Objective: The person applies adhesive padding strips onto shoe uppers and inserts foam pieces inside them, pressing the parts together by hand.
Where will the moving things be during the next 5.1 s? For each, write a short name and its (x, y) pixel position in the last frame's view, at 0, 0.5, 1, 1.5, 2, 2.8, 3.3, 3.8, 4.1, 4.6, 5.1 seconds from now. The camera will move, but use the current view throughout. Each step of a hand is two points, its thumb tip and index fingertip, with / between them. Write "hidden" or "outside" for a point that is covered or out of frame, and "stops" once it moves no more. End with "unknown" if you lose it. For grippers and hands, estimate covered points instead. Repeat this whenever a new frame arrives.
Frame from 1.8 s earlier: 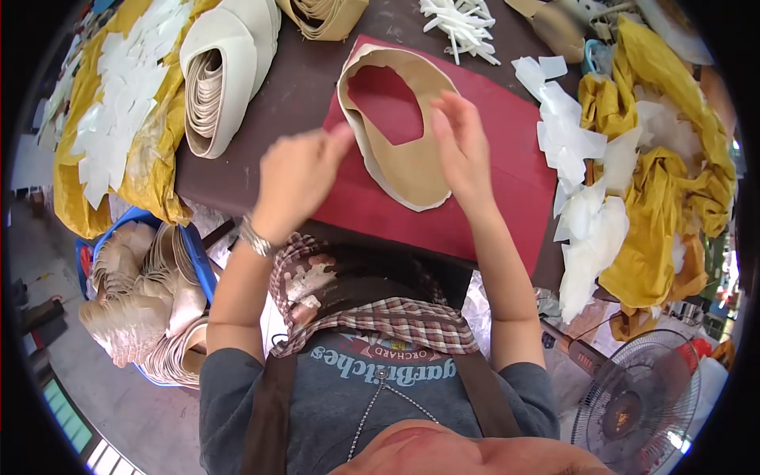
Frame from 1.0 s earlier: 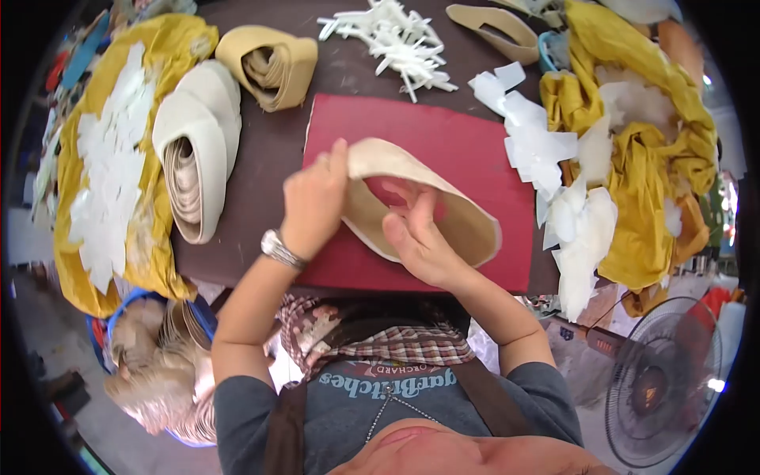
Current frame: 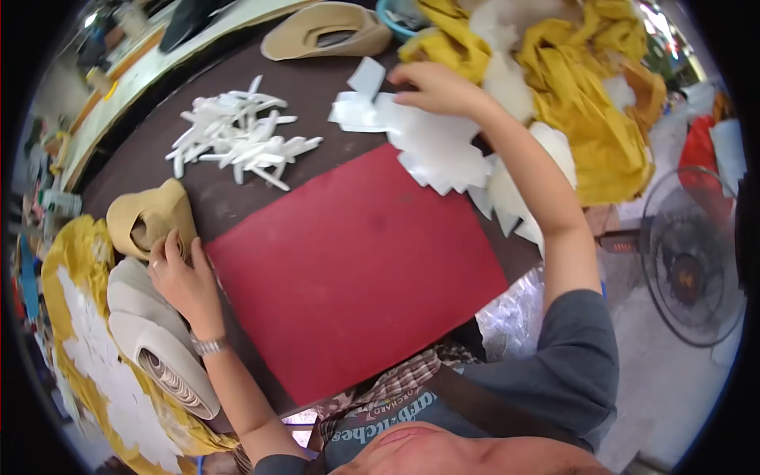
cream shoe upper: (160, 360) (160, 360) (160, 360) (160, 360) (160, 360) (163, 364) (350, 346) (376, 327) (381, 322) (383, 321) (424, 339)
translucent toe padding piece: hidden hidden hidden hidden (533, 164) (464, 270) (412, 262) (453, 234) (355, 271) (352, 264) (382, 298)
left hand: (189, 241)/(174, 232) (444, 184)/(434, 157) (444, 188)/(431, 165) (439, 177)/(428, 172) (471, 212)/(477, 193) (223, 407)/(208, 414) (444, 397)/(438, 374) (390, 338)/(384, 314) (332, 294)/(324, 280) (328, 284)/(318, 282) (378, 335)/(376, 320)
right hand: (398, 100)/(393, 81) (373, 94)/(393, 49) (364, 92)/(352, 75) (531, 212)/(527, 187) (540, 144)/(537, 144) (476, 255)/(477, 264) (423, 246)/(432, 252) (468, 209)/(477, 223) (355, 259)/(364, 256) (357, 253)/(371, 243) (418, 298)/(406, 281)

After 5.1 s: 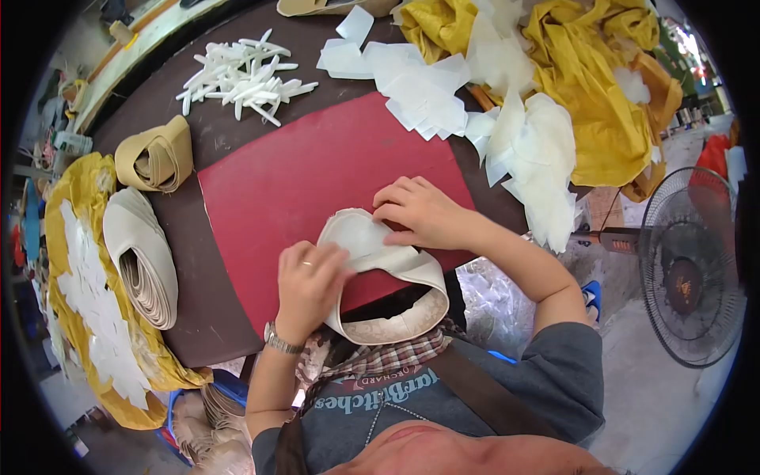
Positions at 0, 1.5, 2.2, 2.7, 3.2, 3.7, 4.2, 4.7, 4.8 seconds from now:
cream shoe upper: (384, 273) (329, 241) stops
translucent toe padding piece: (355, 236) (298, 198) stops
white adhesive heel strip: hidden (333, 40) (337, 36) (220, 44) (211, 249) (236, 287) (229, 304) (284, 311) (354, 287)
left hand: (343, 270)/(341, 250) (329, 23)/(335, 34) (341, 28)/(337, 37) (198, 43)/(200, 37) (197, 238)/(164, 232) (218, 278)/(217, 263) (214, 305)/(219, 277) (295, 300)/(279, 281) (335, 303)/(311, 279)
right hand: (390, 239)/(379, 219) (360, 69)/(362, 64) (366, 70)/(366, 57) (374, 48)/(376, 27) (613, 182)/(452, 104) (521, 377)/(310, 266) (318, 332)/(308, 255) (338, 293)/(342, 221) (357, 278)/(343, 254)

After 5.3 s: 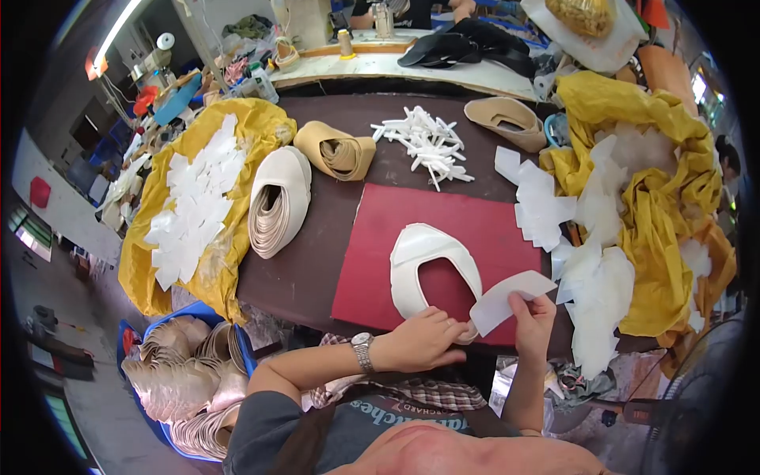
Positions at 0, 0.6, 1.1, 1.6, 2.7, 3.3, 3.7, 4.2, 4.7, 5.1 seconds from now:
cream shoe upper: (436, 275) (411, 225) (411, 228) (435, 251) (433, 254) (416, 273) (417, 270) (425, 272) (433, 273) (455, 280)
translucent toe padding piece: (419, 241) (393, 199) (387, 206) hidden hidden (403, 255) (403, 256) (405, 257) (411, 256) (423, 284)
white adhesive heel strip: (511, 299) (444, 266) (438, 274) (440, 279) (424, 282) (423, 296) (427, 292) (437, 288) (444, 286) (479, 276)
small white foam strip: hidden hidden hidden hidden (479, 226) (419, 285) (420, 284) (438, 280) (446, 272) hidden
left hand: (457, 350)/(466, 331) (427, 271)/(438, 253) (422, 269)/(430, 256) (426, 284)/(428, 274) (425, 226)/(436, 207) (423, 292)/(427, 280) (432, 293)/(431, 281) (432, 286)/(435, 277) (435, 285)/(438, 274) (413, 278)/(400, 252)
right hand: (511, 298)/(513, 284) (445, 266)/(437, 245) (433, 267)/(448, 242) (440, 248)/(470, 231) (485, 232)/(481, 233) (432, 283)/(434, 278) (435, 280)/(435, 277) (452, 282)/(457, 279) (461, 267)/(475, 255) (482, 285)/(469, 262)

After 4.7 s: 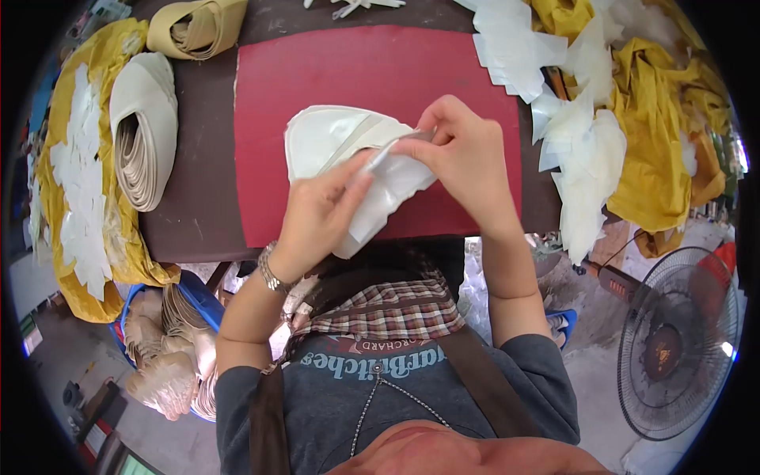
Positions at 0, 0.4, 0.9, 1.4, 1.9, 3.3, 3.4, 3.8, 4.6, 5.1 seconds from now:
cream shoe upper: (360, 164) (402, 189) (355, 143) (395, 111) (390, 111) (383, 119) (383, 119) (410, 120) (426, 176) (411, 198)
translucent toe padding piece: (324, 131) (348, 175) (299, 133) (366, 65) (368, 62) (345, 61) (345, 61) (376, 69) hidden hidden
white adhesive heel strip: (382, 199) (456, 211) hidden hidden hidden hidden hidden hidden hidden hidden
tan shoe lining: hidden hidden hidden hidden (182, 36) (178, 181) (220, 188) (253, 162) (334, 174) (355, 178)
left hand: (368, 179)/(370, 156) (331, 178)/(302, 135) (287, 116)/(286, 84) (154, 212)/(142, 211) (228, 48)/(216, 49) (176, 224)/(185, 214) (210, 232)/(226, 224) (266, 216)/(262, 176) (369, 207)/(410, 197) (403, 282)/(404, 267)
right hand: (406, 142)/(426, 120) (452, 190)/(422, 145) (428, 204)/(429, 181) (408, 202)/(421, 175) (374, 201)/(396, 196) (228, 153)/(228, 138) (275, 217)/(281, 218) (409, 225)/(416, 195) (424, 217)/(411, 179) (412, 254)/(405, 225)

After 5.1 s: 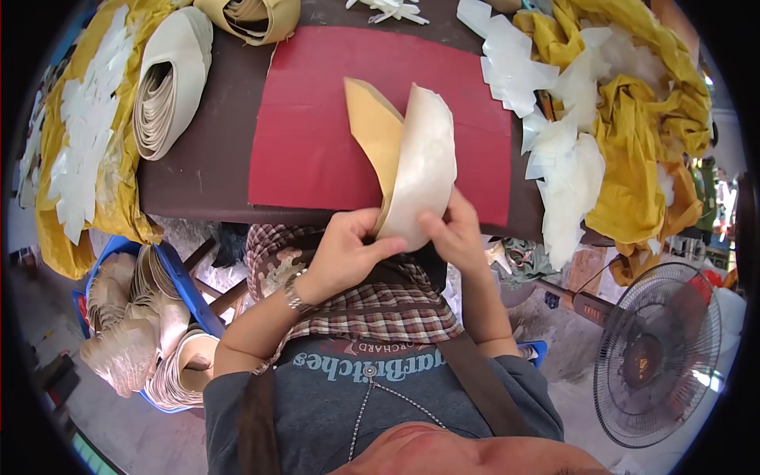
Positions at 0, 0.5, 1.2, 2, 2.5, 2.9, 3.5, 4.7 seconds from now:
cream shoe upper: (420, 166) (378, 119) (367, 92) (380, 90) (383, 109) (419, 135) (404, 114) (369, 147)
translucent toe padding piece: hidden hidden hidden hidden (416, 67) (410, 84) hidden hidden
tan shoe lining: (375, 140) (346, 90) (329, 100) (336, 75) (381, 111) (427, 169) (384, 126) (372, 149)
left hand: (405, 242)/(406, 231) (365, 159)/(366, 161) (360, 189)/(389, 165) (365, 192)/(391, 160) (343, 179)/(349, 151) (388, 166)/(400, 104) (396, 136)/(393, 123) (342, 170)/(340, 114)
right hand: (417, 214)/(411, 192) (377, 161)/(391, 95) (412, 139)/(409, 123) (385, 110)/(385, 94) (403, 132)/(394, 125) (441, 133)/(426, 122) (453, 187)/(451, 164) (349, 108)/(335, 98)

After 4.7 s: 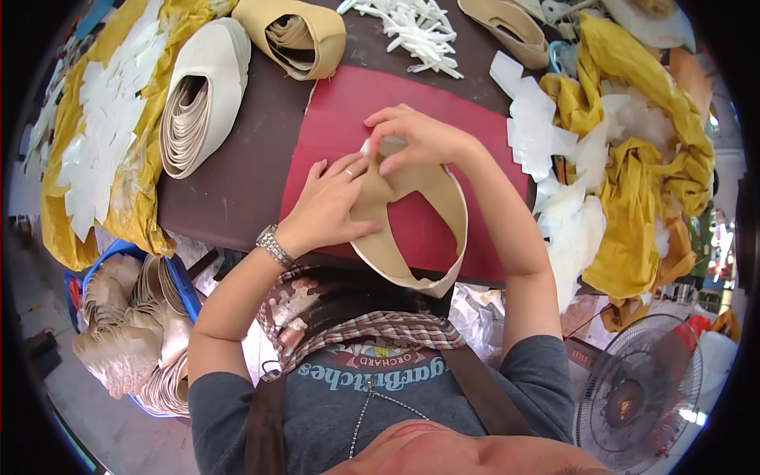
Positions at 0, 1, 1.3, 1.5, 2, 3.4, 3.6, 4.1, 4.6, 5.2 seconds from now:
cream shoe upper: (410, 216) (406, 233) (397, 201) (397, 201) (389, 207) (373, 140) (369, 137) (365, 132) (424, 173) (430, 179)
translucent toe padding piece: hidden (427, 190) (394, 150) (394, 150) hidden hidden hidden hidden hidden hidden
tan shoe lining: (404, 208) (402, 253) (410, 240) (410, 239) (388, 192) (382, 152) (374, 140) (380, 146) (422, 194) (428, 189)
left hand: (374, 224)/(378, 170) (414, 169)/(415, 162) (360, 139)/(354, 101) (371, 253)/(396, 226) (371, 164)/(366, 168) (351, 198)/(334, 212) (309, 122)/(292, 116) (305, 108)/(300, 88) (439, 121)/(434, 73) (437, 237)/(457, 202)
right hand: (386, 164)/(374, 151) (441, 282)/(446, 273) (442, 280)/(444, 275) (426, 230)/(424, 190) (398, 170)/(406, 171) (427, 176)/(431, 152) (366, 153)/(367, 123) (313, 217)/(309, 148) (451, 146)/(470, 112) (480, 160)/(482, 165)

